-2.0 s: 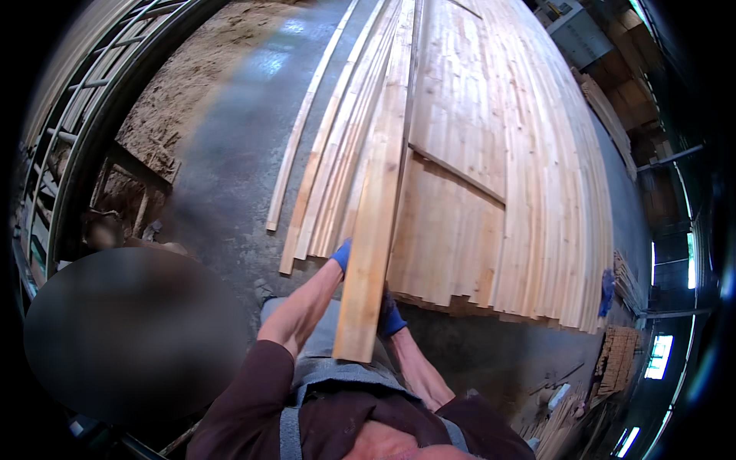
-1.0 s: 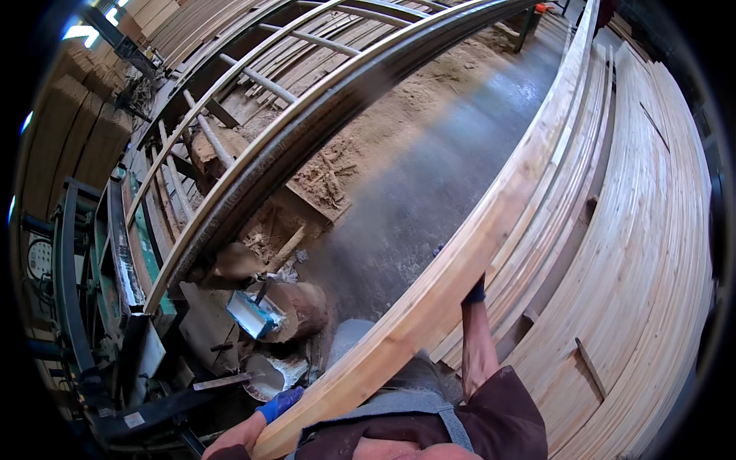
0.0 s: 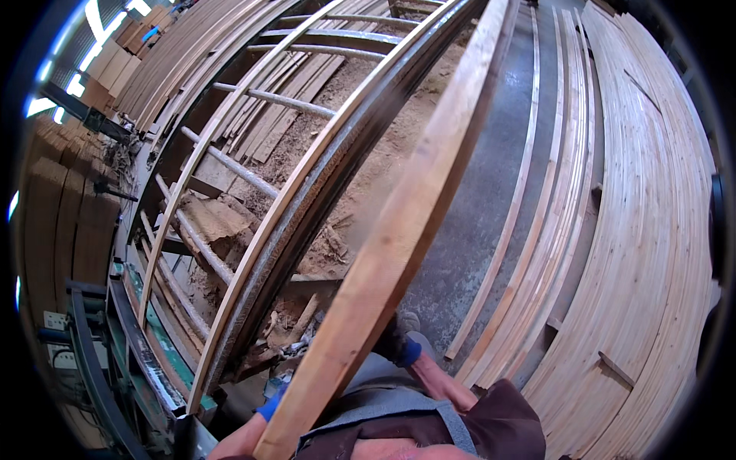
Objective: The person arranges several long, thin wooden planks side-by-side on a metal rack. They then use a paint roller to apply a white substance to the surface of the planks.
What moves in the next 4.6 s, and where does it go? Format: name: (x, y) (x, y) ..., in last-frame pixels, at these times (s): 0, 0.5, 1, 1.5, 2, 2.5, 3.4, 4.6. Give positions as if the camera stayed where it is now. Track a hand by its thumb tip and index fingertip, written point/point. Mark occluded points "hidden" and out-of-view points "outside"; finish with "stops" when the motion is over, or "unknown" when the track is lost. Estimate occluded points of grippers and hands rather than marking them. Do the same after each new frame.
bundle of long wooden planks: (412, 213) (312, 137) (298, 139) (199, 244) (233, 224) (237, 208) (226, 98) (226, 98)
left hand: (308, 385)/(312, 388) (198, 322)/(203, 329) (217, 287)/(226, 295) (185, 243)/(192, 257) (217, 232)/(207, 238) (233, 248)/(211, 225) (230, 266)/(206, 236) (229, 247)/(218, 230)
right hand: (385, 305)/(363, 299) (259, 241)/(245, 234) (237, 136)/(248, 108) (215, 176)/(203, 164) (251, 171)/(238, 165) (265, 176)/(233, 168) (262, 198)/(226, 194) (246, 179)/(247, 176)

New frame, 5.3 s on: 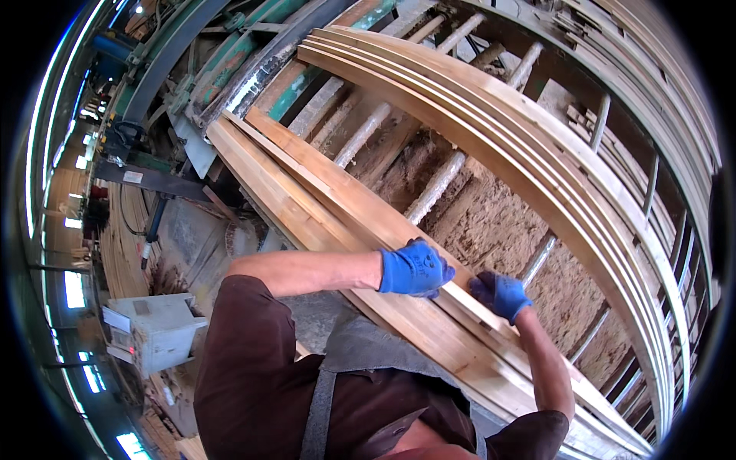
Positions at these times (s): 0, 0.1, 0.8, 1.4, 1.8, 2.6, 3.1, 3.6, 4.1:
long thin wooden plank: (454, 270) (460, 270) (558, 308) (558, 308) (584, 325) (551, 262) (544, 252) (544, 252) (537, 237)
row of long wooden planks: (431, 333) (431, 333) (431, 333) (431, 333) (431, 333) (513, 350) (473, 351) (526, 397) (417, 318)
left hand: (437, 294)/(438, 270) (435, 295)/(433, 273) (423, 273)/(466, 239) (422, 258)/(463, 232) (460, 212)/(488, 194) (459, 218)/(509, 192) (466, 232)/(475, 221) (440, 268)/(472, 246) (435, 310)/(449, 272)
right hand: (474, 284)/(482, 285) (476, 281)/(486, 283) (499, 311)/(519, 295) (502, 320)/(523, 294) (538, 289)/(547, 284) (464, 331)/(486, 326) (489, 326)/(507, 308) (496, 342)/(504, 345) (546, 254)/(561, 237)

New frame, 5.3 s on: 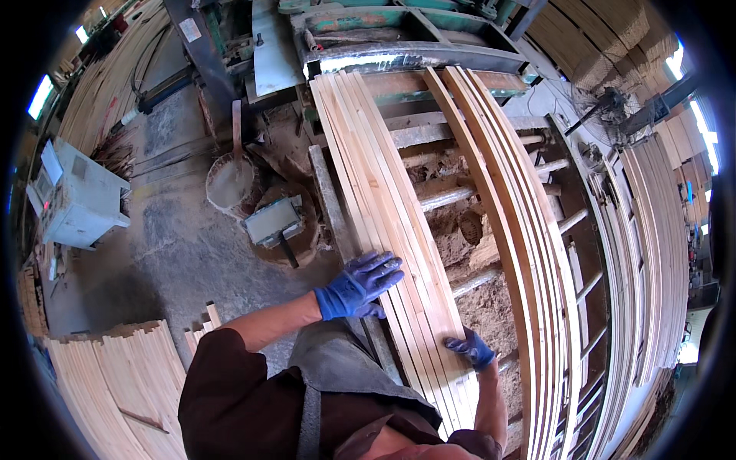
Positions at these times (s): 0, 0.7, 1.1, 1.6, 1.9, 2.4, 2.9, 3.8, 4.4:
bundle of long wooden planks: (541, 264) (541, 264) (541, 264) (541, 264) (541, 264) (541, 264) (541, 264) (541, 264) (539, 357)
long thin wooden plank: (513, 264) (513, 264) (513, 264) (513, 264) (513, 264) (513, 264) (513, 264) (513, 264) (543, 369)
few long thin wooden planks: (437, 299) (452, 222) (452, 222) (452, 222) (452, 222) (459, 256) (484, 352) (497, 423) (497, 423)
row of long wooden planks: (408, 299) (392, 274) (382, 230) (370, 225) (378, 234) (487, 446) stops
left hand: (386, 315)/(403, 272) (303, 216)/(296, 197) (323, 111)/(313, 121) (324, 114)/(328, 120) (326, 120)/(320, 128) (410, 147)/(403, 161) (392, 137)/(390, 147) (492, 247)/(501, 234) (501, 235)/(544, 226)
right hand: (447, 342)/(445, 332) (488, 319)/(501, 298) (398, 240)/(414, 229) (386, 255)/(384, 246) (395, 258)/(404, 244) (467, 248)/(470, 259) (464, 246)/(466, 255) (478, 345)/(478, 350) (545, 296)/(542, 309)

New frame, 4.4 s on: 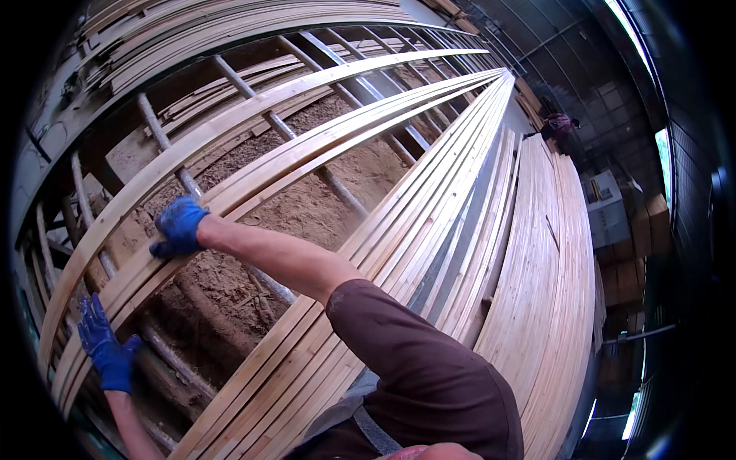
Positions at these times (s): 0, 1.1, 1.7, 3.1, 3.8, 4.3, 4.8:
bundle of long wooden planks: (247, 190) (313, 258) (232, 292) (413, 120) (390, 112) stops
long thin wooden plank: hidden (311, 242) (220, 351) (451, 109) (477, 88) (483, 83) (485, 85)
left hand: (129, 343)/(91, 294) (209, 379)/(190, 369) (219, 360)/(206, 364) (428, 120)/(419, 121) (465, 91)/(459, 92) (478, 88)/(469, 86) (479, 93)/(476, 94)
right hand: (160, 251)/(178, 233) (236, 320)/(258, 307) (242, 322)/(243, 309) (492, 287)/(489, 289) (516, 169)/(514, 172) (506, 98)/(503, 97) (487, 85)/(485, 88)

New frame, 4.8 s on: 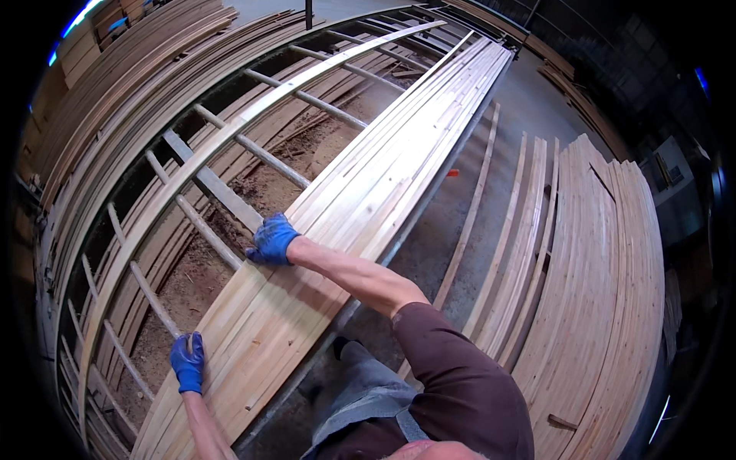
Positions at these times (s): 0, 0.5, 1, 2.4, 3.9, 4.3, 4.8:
long thin wooden plank: (287, 216) (306, 199) (288, 204) (128, 457) hidden hidden hidden
left hand: (194, 335)/(191, 340) (199, 334)/(198, 337) (192, 350)/(192, 356) outside unknown
right hand: (251, 251)/(269, 248) (255, 231)/(282, 230) (247, 254)/(266, 240) (127, 455)/(124, 447) unknown

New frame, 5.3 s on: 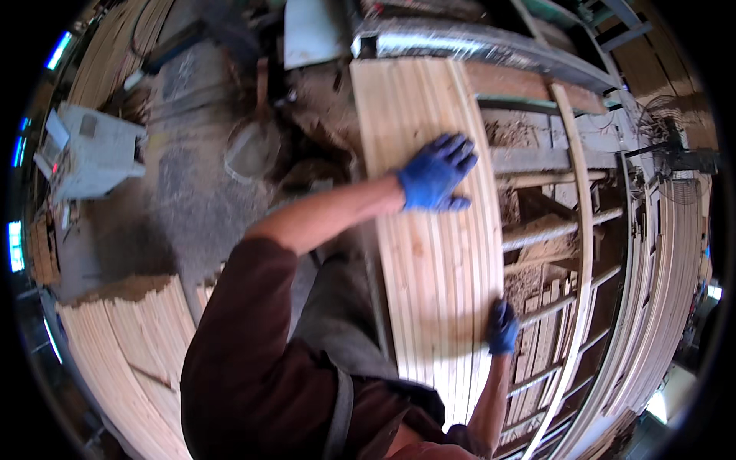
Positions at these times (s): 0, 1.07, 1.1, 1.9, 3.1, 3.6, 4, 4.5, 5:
metal scraper: hidden hidden hidden (451, 80) (402, 58) (321, 73) (299, 242) (312, 230) (487, 74)
left hand: (468, 203)/(472, 152) (299, 183)/(303, 177) (301, 180)/(304, 175) (284, 200)/(289, 176) (241, 248)/(241, 239) (234, 247)/(235, 242) (263, 266)/(264, 262) (292, 256)/(294, 255) (227, 265)/(234, 269)
right hand: (501, 303)/(494, 305) (291, 314)/(299, 303) (289, 312)/(297, 301) (431, 98)/(431, 104) (394, 72)/(391, 81) (331, 101)/(326, 106) (308, 249)/(316, 238) (323, 253)/(331, 241) (500, 86)/(490, 87)

